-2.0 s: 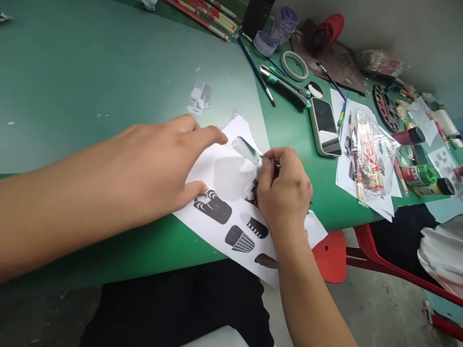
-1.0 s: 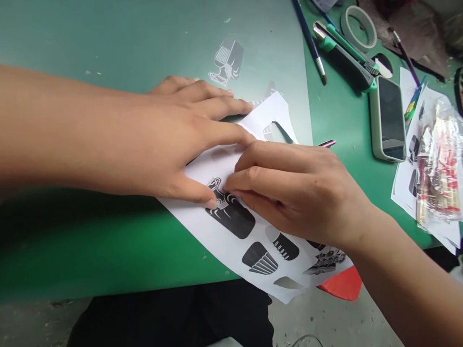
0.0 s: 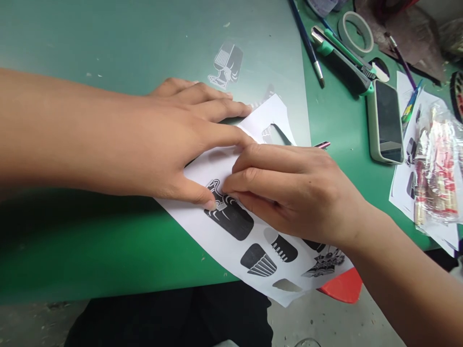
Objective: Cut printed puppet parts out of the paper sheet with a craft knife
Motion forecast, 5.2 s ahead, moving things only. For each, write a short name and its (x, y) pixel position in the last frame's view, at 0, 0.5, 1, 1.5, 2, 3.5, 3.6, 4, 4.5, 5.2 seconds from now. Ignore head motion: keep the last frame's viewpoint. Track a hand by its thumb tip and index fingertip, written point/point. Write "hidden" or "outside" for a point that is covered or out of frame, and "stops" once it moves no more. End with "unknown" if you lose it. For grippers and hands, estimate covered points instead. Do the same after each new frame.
white paper sheet with printed puppet parts: (265, 222) (264, 222) (266, 220) (267, 220) (268, 219) (263, 233) (261, 235) (254, 238) (249, 238) (247, 240)
red pen-style craft knife: (321, 147) (320, 146) (311, 133) (314, 131) (316, 133) (358, 186) (360, 193) hidden hidden hidden
left hand: (216, 203)/(242, 151) (215, 201)/(244, 154) (218, 202)/(244, 149) (215, 201)/(245, 152) (218, 200)/(245, 147) (216, 200)/(247, 145) (216, 201)/(246, 145) (218, 200)/(252, 147) stops
right hand: (237, 184)/(233, 200) (239, 181)/(233, 201) (239, 178)/(232, 191) (239, 179)/(232, 190) (239, 178)/(235, 191) (249, 188)/(243, 199) (252, 189)/(246, 203) (265, 200)/(247, 212) (260, 202)/(246, 214) (266, 208)/(243, 206)

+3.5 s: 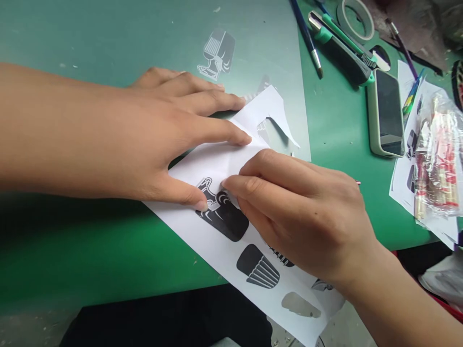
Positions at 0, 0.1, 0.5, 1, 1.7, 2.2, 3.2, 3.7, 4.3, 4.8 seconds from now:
white paper sheet with printed puppet parts: (257, 234) (255, 237) (247, 240) (242, 241) (240, 242) (241, 244) (264, 225) (279, 203) (366, 195) (360, 191)
red pen-style craft knife: (357, 183) (359, 191) hidden hidden hidden hidden (308, 213) (297, 178) (275, 207) (274, 208)
left hand: (205, 201)/(239, 140) (206, 202)/(239, 141) (208, 201)/(245, 143) (208, 203)/(246, 143) (207, 200)/(244, 145) (206, 200)/(245, 145) (205, 199)/(237, 139) (216, 204)/(241, 141) (223, 192)/(248, 140) (222, 191)/(245, 142)
right hand: (241, 187)/(236, 199) (244, 188)/(239, 202) (258, 199)/(240, 212) (253, 202)/(239, 214) (260, 207)/(236, 206) (261, 209)/(235, 206) (285, 188)/(272, 191) (276, 162)/(264, 168) (257, 182)/(240, 192) (261, 183)/(240, 192)

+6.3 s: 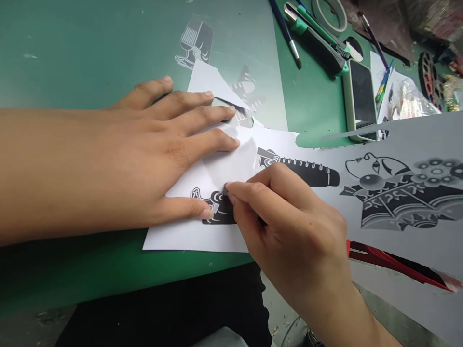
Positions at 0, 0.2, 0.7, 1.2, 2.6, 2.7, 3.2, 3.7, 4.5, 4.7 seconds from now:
white paper sheet with printed puppet parts: (333, 198) (332, 197) (332, 198) (333, 198) (323, 179) (326, 180) (328, 180) (330, 182) (291, 283) (267, 264)
red pen-style craft knife: hidden hidden hidden hidden hidden hidden hidden hidden (298, 241) (261, 223)
left hand: (214, 209)/(236, 143) (214, 207)/(233, 141) (211, 209)/(236, 142) (207, 208)/(236, 140) (217, 213)/(235, 143) (216, 214)/(235, 144) (217, 211)/(235, 144) (216, 213)/(235, 143) (200, 228)/(226, 187) (198, 227)/(236, 178)
right hand: (254, 200)/(234, 210) (254, 202)/(235, 209) (256, 201)/(239, 208) (258, 205)/(244, 217) (258, 197)/(252, 211) (259, 198)/(250, 210) (258, 200)/(248, 209) (266, 199)/(254, 214) (274, 235)/(271, 242) (240, 208)/(233, 215)

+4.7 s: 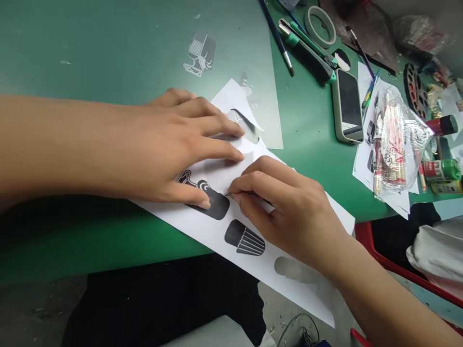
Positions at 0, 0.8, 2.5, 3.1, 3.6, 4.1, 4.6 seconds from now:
white paper sheet with printed puppet parts: (262, 236) (263, 209) (278, 208) (281, 203) (281, 200) stops
red pen-style craft knife: (257, 200) (280, 168) (218, 191) hidden hidden hidden hidden
left hand: (202, 206)/(236, 167) (211, 194)/(220, 108) (194, 161)/(180, 144) (191, 154)/(175, 144) (196, 152)/(179, 140) (195, 156)/(179, 144) (193, 156)/(179, 144)
right hand: (239, 188)/(233, 195) (272, 160)/(262, 164) (201, 196)/(201, 172) (199, 198)/(202, 174) (198, 199)/(203, 177) (197, 199)/(202, 174) (198, 198)/(201, 174)

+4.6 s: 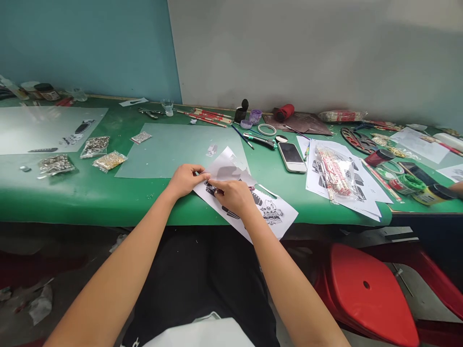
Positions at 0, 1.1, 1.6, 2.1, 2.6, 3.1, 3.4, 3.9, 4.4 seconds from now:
white paper sheet with printed puppet parts: (252, 196) (252, 195) (252, 196) (252, 197) (253, 197) (240, 203) (235, 195) (224, 191) (223, 191)
red pen-style craft knife: hidden hidden hidden hidden hidden (226, 176) (231, 176) (218, 182) (242, 168)
left hand: (210, 175)/(206, 174) (210, 176)/(206, 174) (210, 176)/(206, 174) (210, 176)/(205, 174) (211, 173)/(207, 173) (208, 179)/(208, 170) (205, 186)/(208, 186) (204, 187)/(207, 182) (203, 187)/(206, 188)
right hand: (212, 193)/(214, 186) (211, 194)/(214, 186) (211, 194)/(214, 186) (211, 194)/(214, 186) (211, 191)/(214, 184) (227, 178)/(218, 171) (229, 177)/(226, 177) (224, 183)/(216, 182) (220, 181)/(215, 184)

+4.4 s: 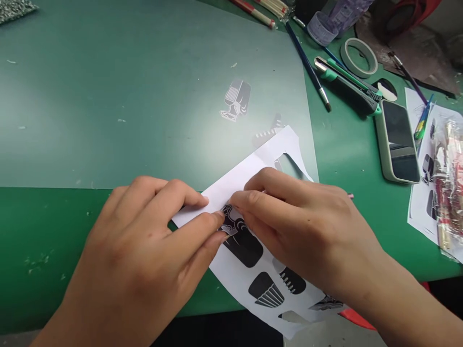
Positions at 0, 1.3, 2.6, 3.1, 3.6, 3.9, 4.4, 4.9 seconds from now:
white paper sheet with printed puppet parts: (271, 258) (280, 271) (308, 295) (315, 292) (298, 278) (302, 285) (303, 289) (309, 289)
red pen-style craft knife: (349, 197) (272, 216) (304, 220) (289, 198) (270, 175) (269, 177) (267, 179) (290, 201)
left hand: (206, 223)/(215, 222) (214, 229)/(213, 196) (252, 230)/(253, 173) (258, 228)/(251, 167) (247, 231)/(240, 151) (251, 229)/(243, 150) (249, 232)/(248, 160) (243, 225)/(248, 169)
right hand: (252, 205)/(236, 207) (262, 204)/(251, 214) (301, 217)/(282, 223) (276, 199)/(263, 167) (249, 181)/(249, 177) (245, 181)/(246, 178) (246, 184)/(245, 178) (295, 204)/(263, 181)

